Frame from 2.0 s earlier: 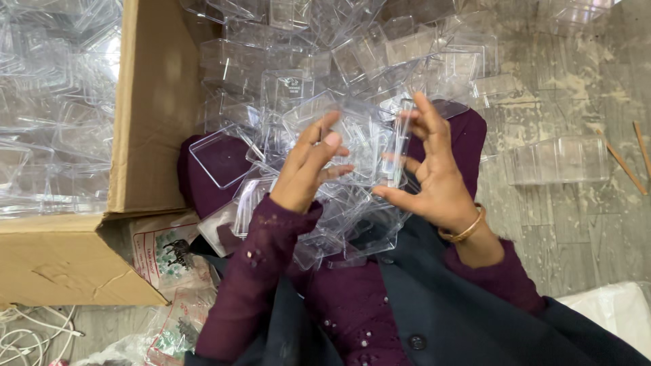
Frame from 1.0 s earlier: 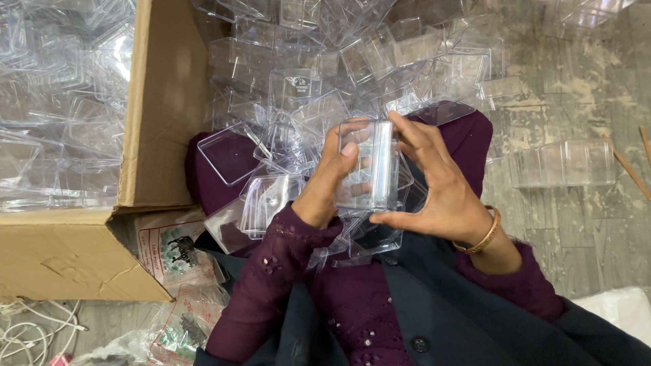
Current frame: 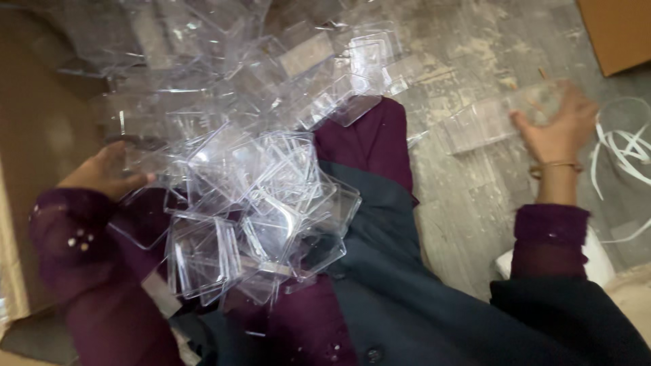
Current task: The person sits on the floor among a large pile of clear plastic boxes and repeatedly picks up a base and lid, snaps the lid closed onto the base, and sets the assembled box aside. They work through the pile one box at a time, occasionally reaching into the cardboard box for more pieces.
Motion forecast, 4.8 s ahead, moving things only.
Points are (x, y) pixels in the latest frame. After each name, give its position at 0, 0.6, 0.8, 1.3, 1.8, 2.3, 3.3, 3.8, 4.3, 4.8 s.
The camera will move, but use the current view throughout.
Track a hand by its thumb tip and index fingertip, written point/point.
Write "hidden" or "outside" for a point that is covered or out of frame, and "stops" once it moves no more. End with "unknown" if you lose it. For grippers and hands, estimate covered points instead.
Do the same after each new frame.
clear plastic box base: (539, 104) (515, 107) (510, 113) stops
clear plastic lid: (554, 99) (530, 101) (523, 108) stops
clear plastic box base: (148, 158) (119, 144) (118, 164) (195, 212) (224, 224) (232, 232) (256, 227) (256, 242) (564, 83) (535, 100)
clear plastic lid: hidden hidden hidden (306, 161) (250, 223) (262, 221) (276, 218) (270, 232) (577, 76) (550, 96)
left hand: (146, 176)/(126, 148) (102, 153)/(73, 129) (90, 148)/(98, 122) (151, 183)/(224, 150) (188, 184)/(253, 157) (223, 179)/(273, 159) (296, 250)/(285, 187) (316, 235)/(314, 223) (238, 28)/outside (74, 35)/(73, 8)
right hand: (520, 118)/(568, 84) (491, 119)/(536, 86) (408, 126)/(417, 108) (343, 135)/(337, 115) (290, 249)/(279, 157) (291, 265)/(264, 156) (308, 259)/(276, 163) (309, 255)/(278, 163) (533, 107)/(584, 68) (511, 114)/(556, 84)

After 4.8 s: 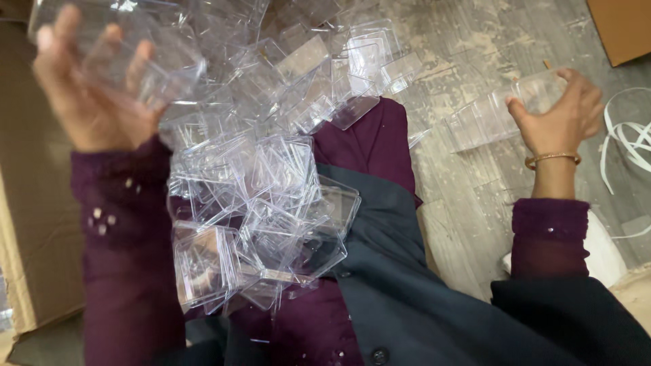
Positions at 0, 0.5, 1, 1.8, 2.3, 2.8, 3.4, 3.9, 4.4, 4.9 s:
clear plastic box base: (539, 97) (529, 107) stops
clear plastic box base: (122, 53) (161, 203) (247, 215) (274, 219) (284, 221) (297, 216) (592, 81) (573, 84) hidden hidden
clear plastic lid: hidden hidden (320, 162) (299, 212) (305, 216) (314, 208) (608, 70) (589, 77) hidden hidden
clear plastic box base: hidden hidden hidden hidden hidden hidden hidden (161, 70) (101, 203) (178, 224)
left hand: (67, 53)/(67, 24) (92, 196)/(162, 156) (189, 197)/(244, 171) (241, 193)/(290, 171) (250, 196)/(290, 178) (292, 233)/(278, 178) (218, 113)/(185, 84) (144, 78)/(118, 83) (65, 258)/(67, 154) (100, 227)/(164, 183)
right hand: (514, 110)/(561, 78) (355, 170)/(352, 152) (337, 179)/(345, 156) (311, 267)/(282, 167) (317, 272)/(290, 173) (328, 257)/(299, 164) (547, 111)/(619, 62) (552, 106)/(599, 72) (395, 133)/(397, 118) (313, 173)/(316, 165)

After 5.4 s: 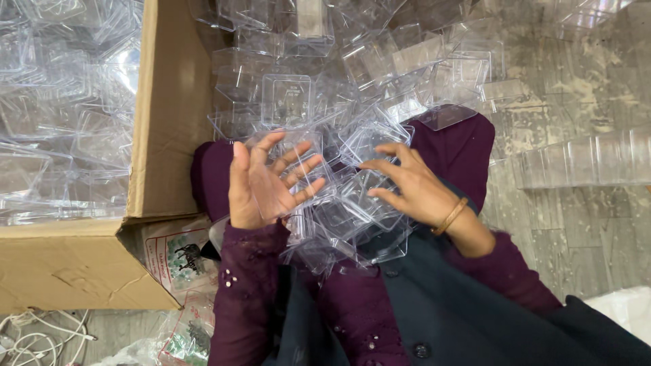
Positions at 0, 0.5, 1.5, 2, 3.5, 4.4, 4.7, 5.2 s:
stack of clear plastic boxes: (559, 163) (559, 163) (559, 163) (559, 163) (559, 163) (559, 163) (559, 167) (573, 122)
clear plastic box base: (608, 158) (608, 158) (608, 158) (608, 158) (608, 158) (608, 158) (616, 164) (634, 111)
clear plastic lid: (626, 156) (626, 156) (626, 156) (626, 156) (626, 156) (626, 156) (637, 162) outside
clear plastic box base: (288, 173) (334, 184) (358, 187) (359, 193) outside outside outside hidden
clear plastic lid: (374, 195) (373, 178) (386, 187) (381, 191) outside outside outside hidden
clear plastic lid: hidden hidden hidden hidden (198, 244) (198, 153) (191, 161) (188, 174)
left hand: (235, 146)/(282, 133) (307, 146)/(348, 145) (338, 153)/(367, 156) (345, 156)/(366, 157) (194, 230)/(182, 213) (168, 155)/(171, 132) (162, 164)/(168, 144) (159, 175)/(163, 158)
right hand: (371, 194)/(363, 166) (367, 215)/(371, 165) (373, 243)/(375, 138) (379, 245)/(373, 147) outside (579, 207)/(611, 196) (518, 192)/(560, 185) (526, 149)/(569, 145)

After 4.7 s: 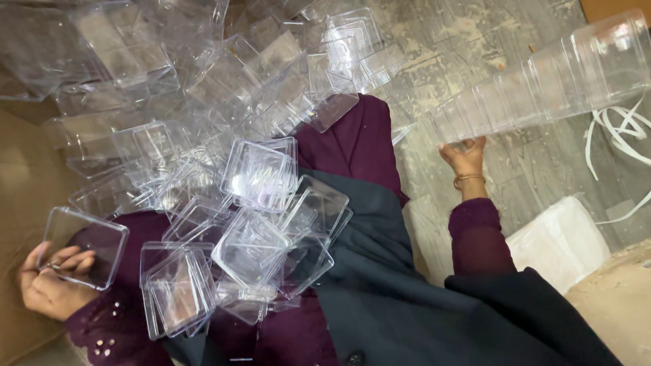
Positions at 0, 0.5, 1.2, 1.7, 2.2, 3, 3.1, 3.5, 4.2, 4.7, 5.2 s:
stack of clear plastic boxes: (466, 114) (466, 63) outside outside hidden hidden hidden hidden hidden hidden hidden
clear plastic box base: (512, 98) (514, 38) hidden hidden hidden hidden hidden hidden hidden hidden hidden
clear plastic lid: (527, 91) (529, 27) hidden hidden hidden hidden hidden hidden hidden hidden hidden
clear plastic box base: (549, 81) (551, 9) hidden hidden hidden hidden hidden hidden hidden hidden hidden
clear plastic lid: (568, 73) outside hidden hidden hidden hidden hidden hidden hidden hidden hidden
clear plastic box base: (590, 65) outside hidden hidden hidden hidden hidden hidden hidden hidden hidden
clear plastic lid: (608, 59) outside hidden hidden hidden hidden hidden hidden hidden hidden hidden
clear plastic lid: (83, 247) (88, 250) (89, 245) (95, 261) (65, 199) (292, 189) (293, 184) (291, 178) (303, 185) (298, 195) (261, 249)
clear plastic box base: hidden hidden hidden hidden hidden hidden hidden hidden hidden (132, 196) (193, 246)
left hand: (44, 268)/(44, 242) (49, 278)/(48, 257) (47, 272)/(51, 254) (52, 299)/(61, 283) (42, 228)/(27, 220) (174, 260)/(149, 238) (192, 243)/(170, 222) (110, 194)/(70, 189) (143, 184)/(98, 150) (129, 189)/(93, 164) (193, 262)/(176, 217)
right hand: (441, 147)/(476, 128) (436, 102)/(473, 85) (427, 4)/outside outside outside (275, 229)/(232, 152) (268, 222)/(234, 145) (276, 185)/(244, 135) (287, 208)/(270, 124) (286, 241)/(267, 139) (267, 289)/(230, 190)

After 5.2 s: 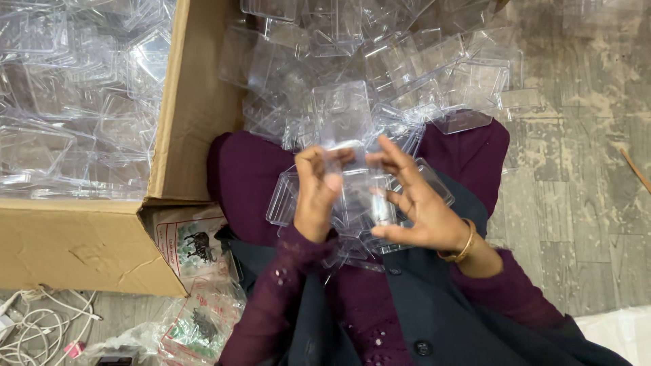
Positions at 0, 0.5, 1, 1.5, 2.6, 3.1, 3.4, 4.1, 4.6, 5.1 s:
clear plastic lid: (382, 198) (393, 181) (392, 182) (410, 184) (561, 179) stops
clear plastic box base: (341, 168) (361, 180) (367, 181) (386, 185) (553, 183) stops
clear plastic box base: hidden hidden hidden hidden (304, 140) (343, 145) (353, 168) (381, 163) (398, 166) (405, 173)
clear plastic lid: hidden hidden hidden hidden hidden (412, 154) (386, 172) (419, 167) (419, 166) (423, 175)
left hand: (339, 178)/(326, 144) (342, 166)/(361, 145) (349, 168)/(366, 148) (369, 175)/(373, 146) (274, 154)/(279, 131) (340, 165)/(333, 152) (343, 161)/(347, 146) (360, 160)/(368, 137) (373, 161)/(379, 139) (384, 166)/(386, 148)
right hand: (378, 231)/(388, 137) (387, 230)/(399, 131) (385, 234)/(399, 136) (408, 229)/(430, 138) (374, 158)/(375, 133) (403, 158)/(413, 133) (385, 200)/(401, 175) (398, 221)/(423, 125) (399, 226)/(418, 131) (402, 231)/(417, 140)

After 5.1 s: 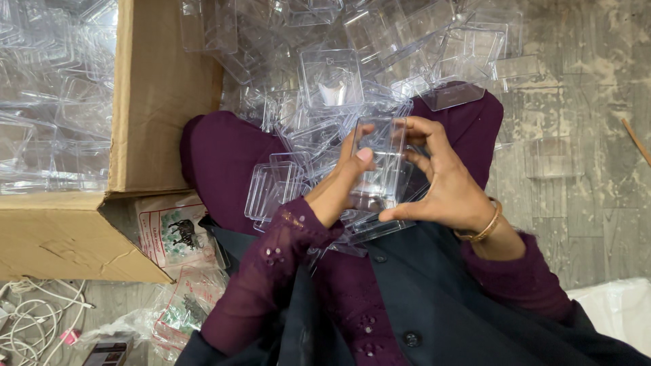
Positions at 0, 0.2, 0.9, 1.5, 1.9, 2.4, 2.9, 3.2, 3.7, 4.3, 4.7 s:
clear plastic box base: (374, 163) (373, 159) (576, 155) (582, 155) stops
clear plastic lid: (393, 165) (397, 155) (596, 153) (605, 154) (605, 154) (605, 154) (605, 154) (605, 154) (605, 154) hidden hidden
clear plastic box base: (332, 78) (332, 78) (302, 72) (263, 135) (336, 163) (365, 175) (380, 172) (382, 173) (401, 173) (614, 157) (599, 154)
clear plastic lid: hidden hidden hidden hidden (444, 177) (406, 174) (406, 173) (408, 175) (421, 175) (630, 157) (614, 153)
left hand: (362, 149)/(368, 127) (362, 137)/(375, 124) (326, 108)/(318, 54) (212, 112)/(260, 87) (305, 124)/(348, 123) (347, 133)/(380, 134) (363, 133)/(397, 135) (366, 132)/(401, 136) (394, 129)/(415, 136) (385, 56)/(383, 26) (409, 86)/(408, 45)
right hand: (383, 218)/(399, 120) (382, 211)/(407, 107) (547, 155)/(609, 140) (480, 157)/(490, 139) (455, 165)/(460, 133) (399, 211)/(427, 133) (398, 226)/(421, 121) (399, 229)/(422, 125) (405, 224)/(436, 127) (584, 164)/(637, 143) (571, 160)/(627, 140)

